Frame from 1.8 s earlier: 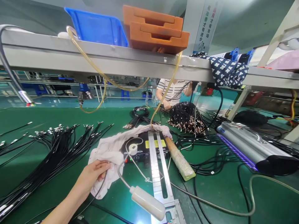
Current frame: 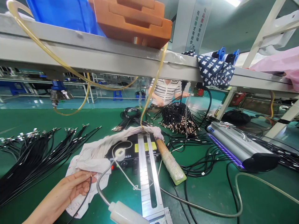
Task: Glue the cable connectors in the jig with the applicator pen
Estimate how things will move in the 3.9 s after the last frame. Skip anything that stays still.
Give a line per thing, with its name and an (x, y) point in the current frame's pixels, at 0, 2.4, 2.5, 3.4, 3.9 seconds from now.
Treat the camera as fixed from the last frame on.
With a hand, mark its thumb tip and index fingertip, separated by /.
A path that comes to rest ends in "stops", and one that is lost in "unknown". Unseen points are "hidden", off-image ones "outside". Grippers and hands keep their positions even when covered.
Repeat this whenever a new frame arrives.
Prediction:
right hand: (159, 127)/(153, 130) (164, 126)/(150, 128) (161, 124)/(150, 127) (168, 132)/(151, 131) (166, 127)/(150, 127)

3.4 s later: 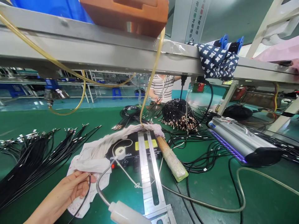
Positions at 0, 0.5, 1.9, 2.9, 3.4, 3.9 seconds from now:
single black cable with metal connector: (85, 200) (85, 200) (82, 203) (90, 184) (94, 176) (87, 178)
left hand: (93, 174)/(92, 177) (92, 173)/(93, 179) (94, 173)/(93, 179) (84, 192)/(79, 200) (113, 140)/(113, 143) (105, 140)/(106, 141)
right hand: (169, 129)/(151, 129) (166, 124)/(149, 125) (150, 119)/(146, 120) (159, 132)/(152, 129) (155, 127)/(150, 125) (148, 128)/(145, 126)

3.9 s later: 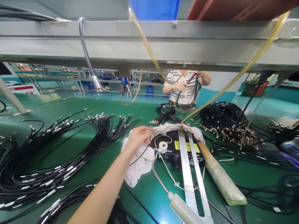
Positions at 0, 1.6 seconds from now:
left hand: (153, 130)/(153, 131) (159, 132)/(160, 134)
right hand: (197, 129)/(195, 126) (190, 185)/(177, 188)

